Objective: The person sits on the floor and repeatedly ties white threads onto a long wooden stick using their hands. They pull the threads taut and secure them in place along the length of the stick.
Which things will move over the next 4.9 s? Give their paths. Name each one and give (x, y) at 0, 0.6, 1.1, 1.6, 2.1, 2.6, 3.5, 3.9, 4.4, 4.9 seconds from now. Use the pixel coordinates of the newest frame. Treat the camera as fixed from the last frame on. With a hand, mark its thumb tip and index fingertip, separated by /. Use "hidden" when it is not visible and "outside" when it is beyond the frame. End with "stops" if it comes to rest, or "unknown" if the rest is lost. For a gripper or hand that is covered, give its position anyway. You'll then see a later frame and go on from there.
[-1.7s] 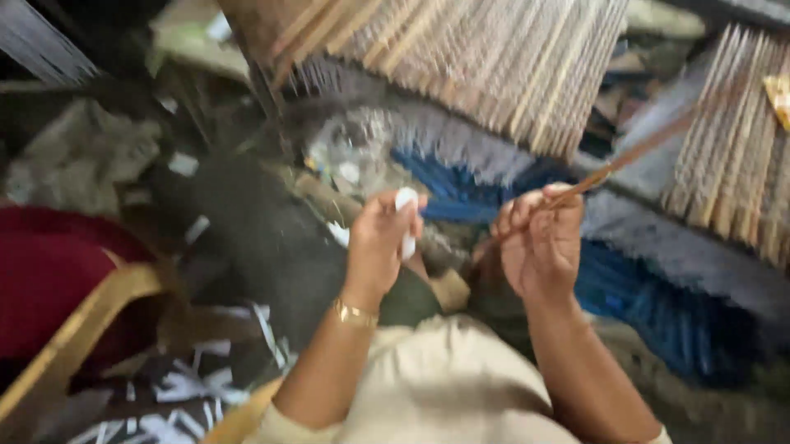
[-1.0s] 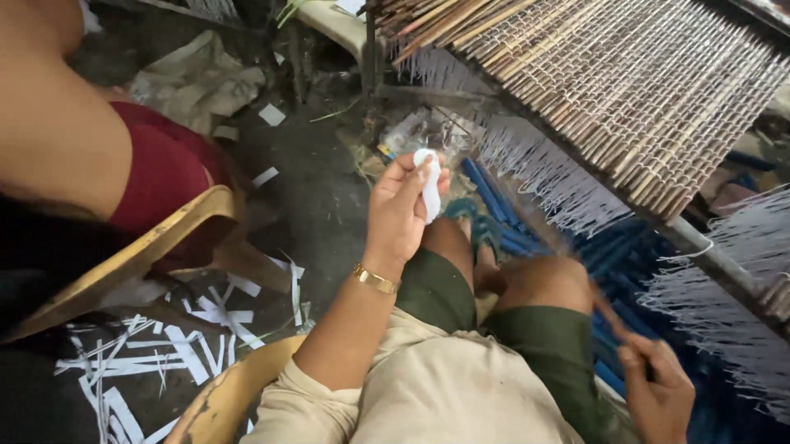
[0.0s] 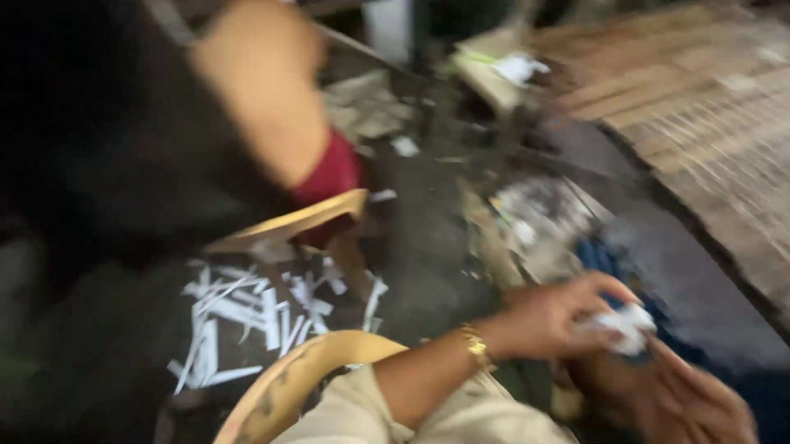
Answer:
long wooden stick: (704, 388) (740, 377) (616, 282) (713, 419) (668, 314) (657, 302) (655, 295) (673, 311) (659, 297) (666, 308)
bundle of white threads: (623, 327) (651, 345) (648, 339) outside outside outside outside outside outside outside
left hand: (621, 339)/(632, 304) (628, 347)/(664, 297) (676, 357)/(674, 361) (644, 334)/(660, 341) (739, 433)/(752, 443) (721, 400)/(735, 415) outside/(701, 438) (712, 385)/(724, 392) (701, 380)/(711, 378) (730, 422)/(739, 424)
right hand: (621, 346)/(625, 340) (637, 368)/(638, 359) outside outside outside outside outside outside outside outside

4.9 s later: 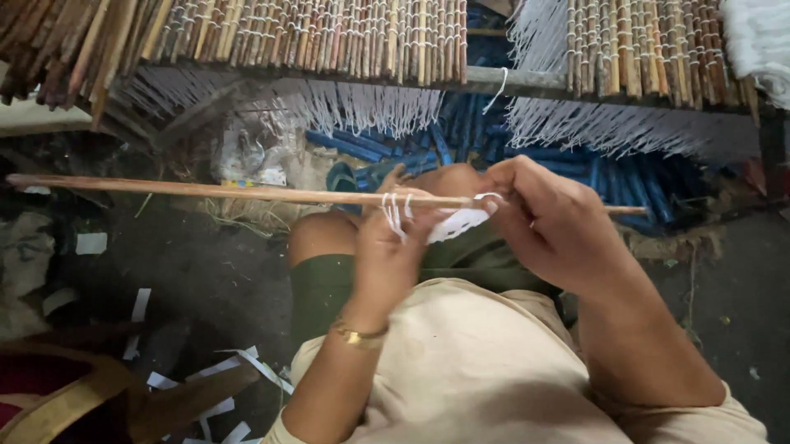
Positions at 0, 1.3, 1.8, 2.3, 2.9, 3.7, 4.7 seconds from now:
long wooden stick: (327, 197) (443, 173) (463, 137) (483, 103) (314, 167) (265, 149) (266, 159)
bundle of white threads: (459, 221) (490, 210) (527, 190) (563, 170) (484, 226) (482, 225) (477, 225)
left hand: (437, 213)/(441, 205) (255, 190)/(260, 180) (302, 198)/(327, 219) (427, 186)/(457, 176) (487, 225)/(490, 217) (485, 231)/(476, 219) (464, 215)/(455, 222)
right hand: (492, 199)/(487, 194) (532, 183)/(537, 181) unknown

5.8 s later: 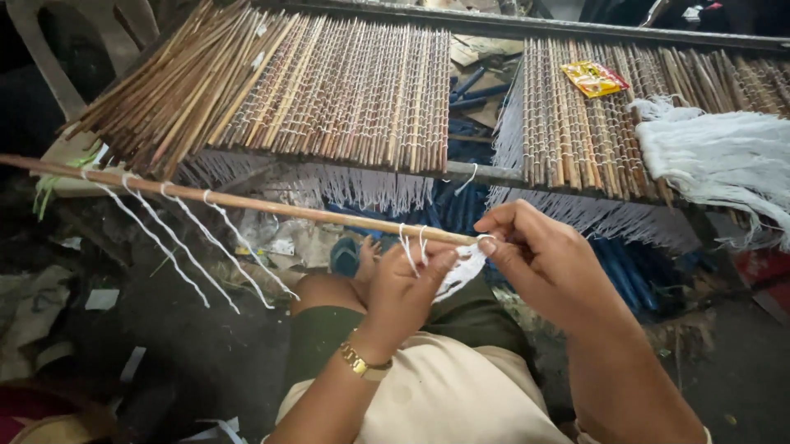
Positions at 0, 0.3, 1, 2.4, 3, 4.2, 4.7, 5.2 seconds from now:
long wooden stick: (272, 207) (272, 213) (271, 215) (291, 209) (227, 192) (398, 153) (303, 204) (288, 199)
bundle of white threads: (464, 265) (457, 273) (449, 267) (442, 267) (441, 269) (507, 239) (444, 277) (442, 270)
left hand: (456, 259)/(461, 257) (448, 249)/(448, 253) (463, 276)/(447, 249) (388, 250)/(395, 241) (357, 227)/(364, 256) (403, 242)/(423, 228) (341, 219)/(372, 200) (401, 247)/(413, 243)
right hand: (490, 242)/(485, 233) (494, 233)/(477, 234) (465, 227)/(466, 253) (477, 239)/(476, 239) (447, 235)/(450, 236) (537, 185)/(543, 180) (494, 233)/(480, 228) (474, 240)/(466, 238)

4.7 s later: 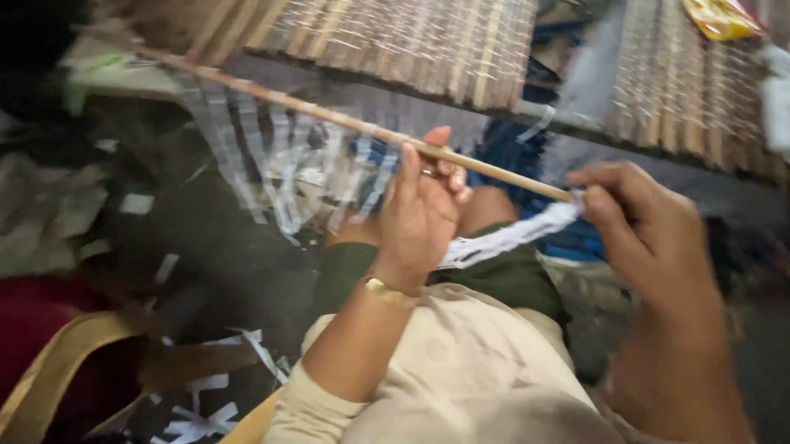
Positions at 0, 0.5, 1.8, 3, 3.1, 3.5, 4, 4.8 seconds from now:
long wooden stick: (364, 127) (348, 118) (326, 129) (321, 111) (317, 108) (310, 103) (283, 87) (421, 31)
bundle of white threads: (516, 234) (517, 226) (522, 217) (505, 218) (506, 216) (511, 216) (505, 199) (547, 161)
left hand: (404, 150)/(443, 132) (476, 193)/(487, 191) (520, 212)/(511, 184) (467, 195)/(469, 171) (464, 189)/(476, 189) (460, 173)/(447, 168) (402, 143)/(415, 179) (386, 210)/(398, 214)
right hand: (594, 192)/(572, 183) (565, 196)/(553, 192) (561, 184)/(538, 183) (549, 182)/(554, 186) (542, 179)/(559, 186) (563, 177)/(559, 179) (529, 166)/(539, 176) (598, 90)/(609, 87)

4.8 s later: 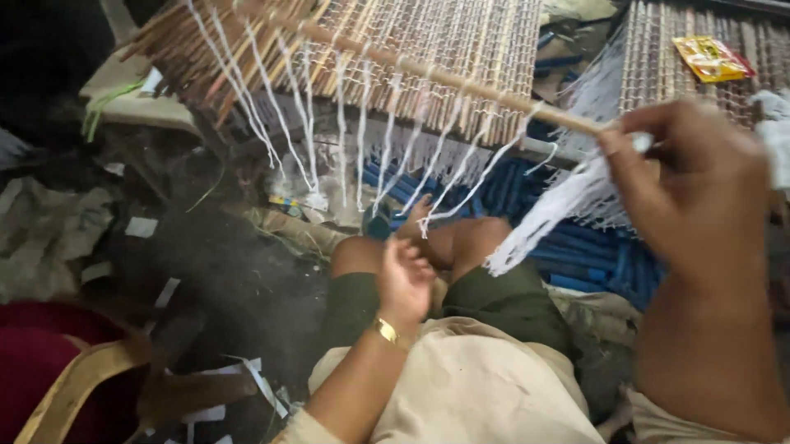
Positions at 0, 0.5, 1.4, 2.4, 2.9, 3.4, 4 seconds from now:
long wooden stick: (438, 76) (363, 140) (347, 142) (329, 162) (274, 152) (306, 138) (318, 133)
bundle of white threads: (562, 201) (517, 240) (520, 251) (506, 242) (505, 292) (508, 268) (508, 268)
left hand: (394, 239)/(405, 243) (499, 198)/(516, 184) (486, 215)/(492, 218) (423, 192)/(436, 184) (327, 162)/(331, 160) (484, 206)/(491, 206) (456, 195)/(482, 219)
right hand: (610, 135)/(621, 133) (571, 197)/(544, 194) (573, 209)/(548, 203) (570, 229)/(554, 232) (575, 305)/(568, 304) (518, 224)/(497, 204) (545, 216)/(528, 193)

